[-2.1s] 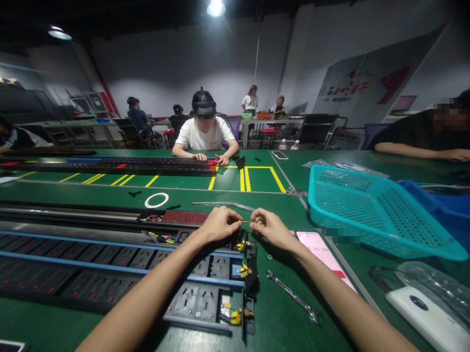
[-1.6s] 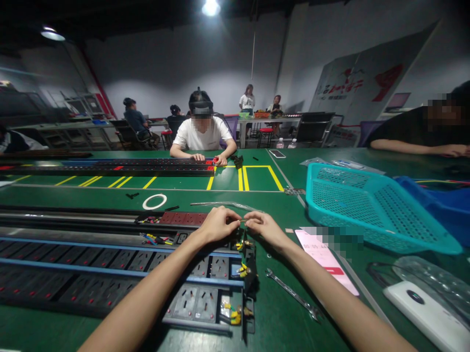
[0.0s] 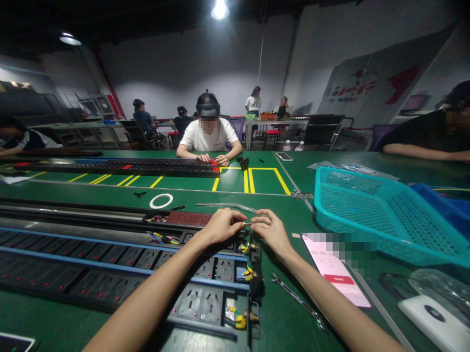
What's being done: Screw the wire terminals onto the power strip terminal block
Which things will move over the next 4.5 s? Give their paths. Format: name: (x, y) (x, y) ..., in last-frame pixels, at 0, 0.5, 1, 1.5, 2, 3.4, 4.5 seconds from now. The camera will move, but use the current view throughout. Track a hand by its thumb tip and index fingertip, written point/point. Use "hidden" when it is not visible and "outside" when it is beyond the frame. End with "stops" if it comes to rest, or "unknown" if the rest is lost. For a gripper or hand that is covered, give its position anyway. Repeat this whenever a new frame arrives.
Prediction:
black end plate: hidden hidden hidden (267, 226) (255, 223) (251, 232) (250, 230)
left hand: (244, 225)/(248, 222) (245, 226)/(251, 224) (246, 228)/(249, 226) (245, 224)/(247, 225) (245, 223)/(246, 224) (246, 233)/(252, 215) (246, 235)/(253, 213)
right hand: (250, 225)/(257, 214) (245, 225)/(252, 217) (254, 217)/(256, 216) (270, 223)/(271, 218) (252, 223)/(251, 221) (293, 259)/(280, 254) (284, 264)/(280, 263)

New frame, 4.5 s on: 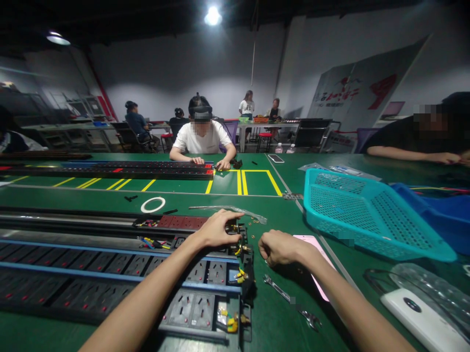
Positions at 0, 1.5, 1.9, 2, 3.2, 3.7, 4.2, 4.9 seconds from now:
left hand: (238, 237)/(245, 215) (239, 237)/(234, 229) stops
right hand: (276, 265)/(271, 264) (244, 228)/(242, 227) (238, 226)/(239, 226) (237, 225)/(239, 225) (248, 237)/(248, 231) (257, 242)/(251, 241) (244, 224)/(247, 224) (239, 226)/(243, 225)

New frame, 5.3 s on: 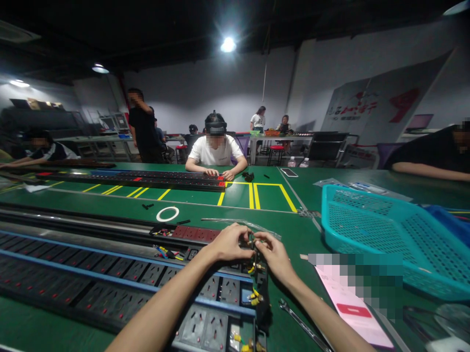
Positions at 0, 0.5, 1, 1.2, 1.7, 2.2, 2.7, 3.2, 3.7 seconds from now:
right hand: (255, 241)/(253, 236) (261, 243)/(255, 238) (261, 252)/(257, 251) (267, 256)/(257, 260) (279, 268)/(249, 262) (271, 269)/(247, 267) (275, 263)/(263, 265) (272, 262)/(267, 265) (266, 237)/(266, 243)

